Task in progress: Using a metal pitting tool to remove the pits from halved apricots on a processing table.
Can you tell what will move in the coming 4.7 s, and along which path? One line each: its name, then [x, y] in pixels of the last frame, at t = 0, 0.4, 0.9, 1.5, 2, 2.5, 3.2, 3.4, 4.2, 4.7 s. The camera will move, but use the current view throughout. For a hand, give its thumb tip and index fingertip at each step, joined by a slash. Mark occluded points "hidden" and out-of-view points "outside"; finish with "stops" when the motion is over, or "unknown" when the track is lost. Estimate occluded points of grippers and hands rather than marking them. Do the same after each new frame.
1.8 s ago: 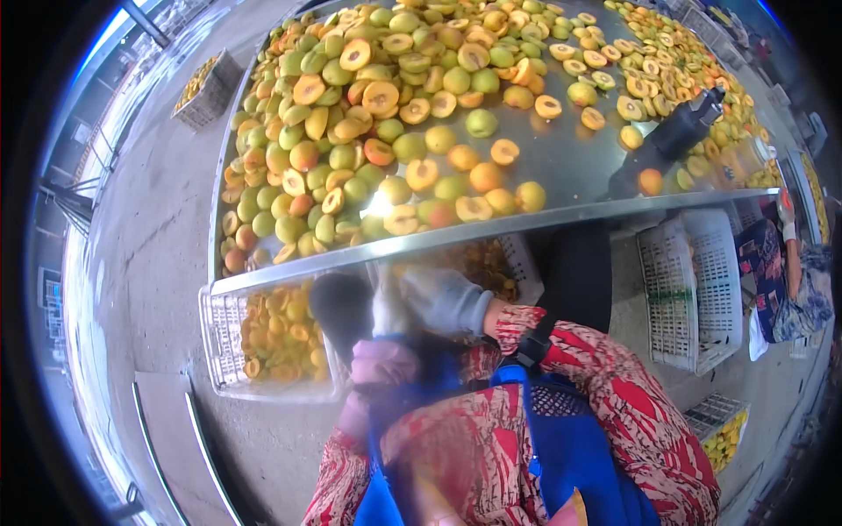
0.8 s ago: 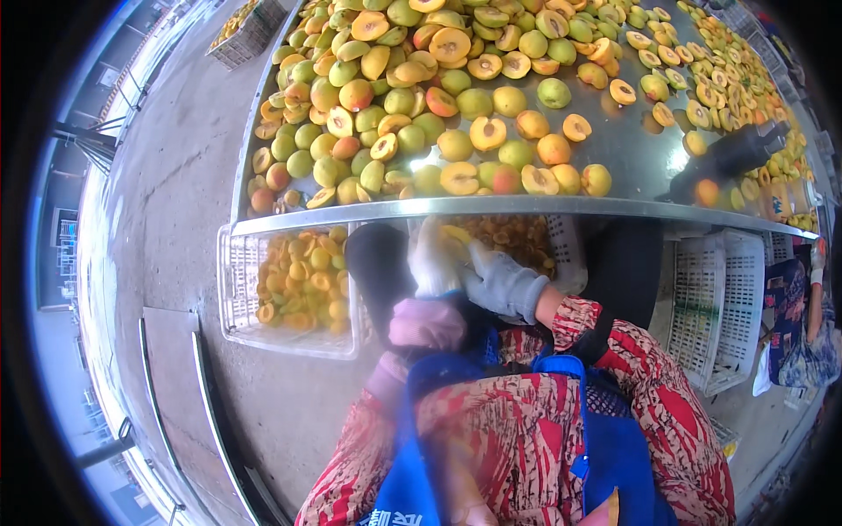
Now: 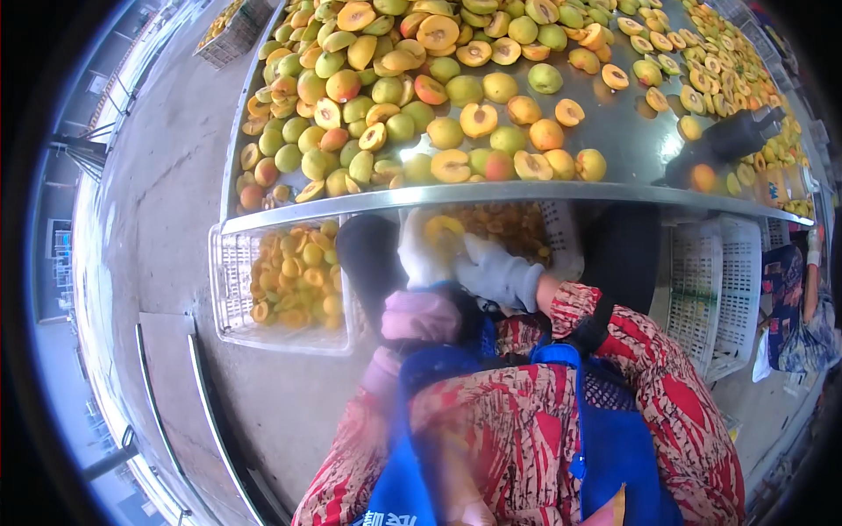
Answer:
yellow apricot half: [442, 231] [440, 231] [445, 237] [445, 245] [451, 232] [441, 233] [470, 249] [474, 249] [481, 217] hidden
metal pitting tool: hidden hidden hidden hidden hidden [454, 260] [481, 271] [485, 270] [496, 261] [488, 240]
left hand: [438, 227]/[433, 214] [417, 209]/[441, 206] [419, 209]/[444, 211] [448, 230]/[441, 217] [430, 216]/[437, 209] [421, 208]/[435, 210] [463, 224]/[468, 227] [470, 225]/[475, 228] [447, 181]/[475, 185] [289, 241]/[278, 236]
right hand: [455, 264]/[464, 252] [454, 267]/[454, 252] [461, 280]/[461, 273] [464, 265]/[470, 251] [460, 275]/[464, 257] [456, 285]/[463, 294] [482, 300]/[492, 300] [487, 303]/[504, 297] [495, 291]/[492, 295] [498, 257]/[490, 234]

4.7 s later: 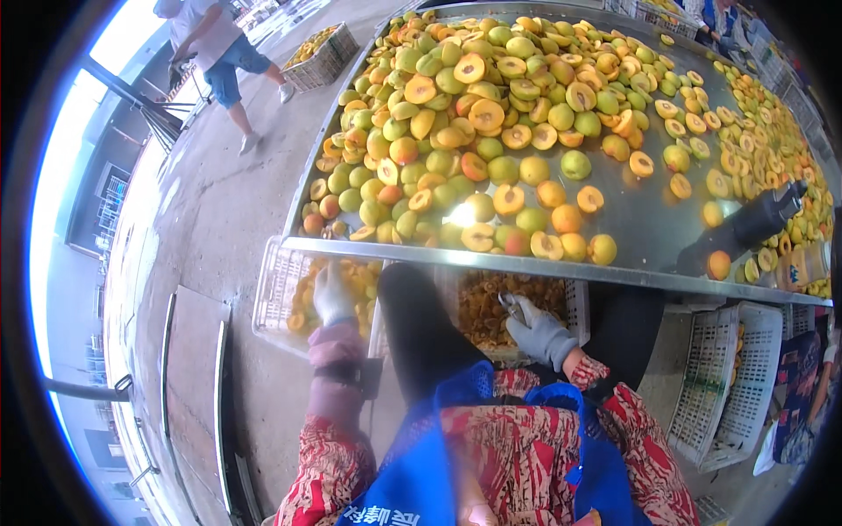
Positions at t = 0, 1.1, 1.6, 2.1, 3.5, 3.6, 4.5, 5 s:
large orange apricot half: [485, 114] [489, 188] [467, 298] [468, 295] [469, 293] stops
metal pitting tool: [508, 305] [541, 241] [514, 276] [489, 304] [495, 293] [495, 289] [489, 306] [482, 302]
left hand: [343, 268]/[335, 261] [491, 182]/[485, 175] [449, 277]/[469, 273] [450, 275]/[468, 267] [452, 273]/[471, 270] stops
right hand: [512, 321]/[511, 300] [528, 265]/[527, 252] [499, 281]/[501, 271] [483, 315]/[489, 309] [479, 316]/[483, 304] [485, 306]/[489, 291] [481, 318]/[488, 310] [474, 313]/[479, 315]

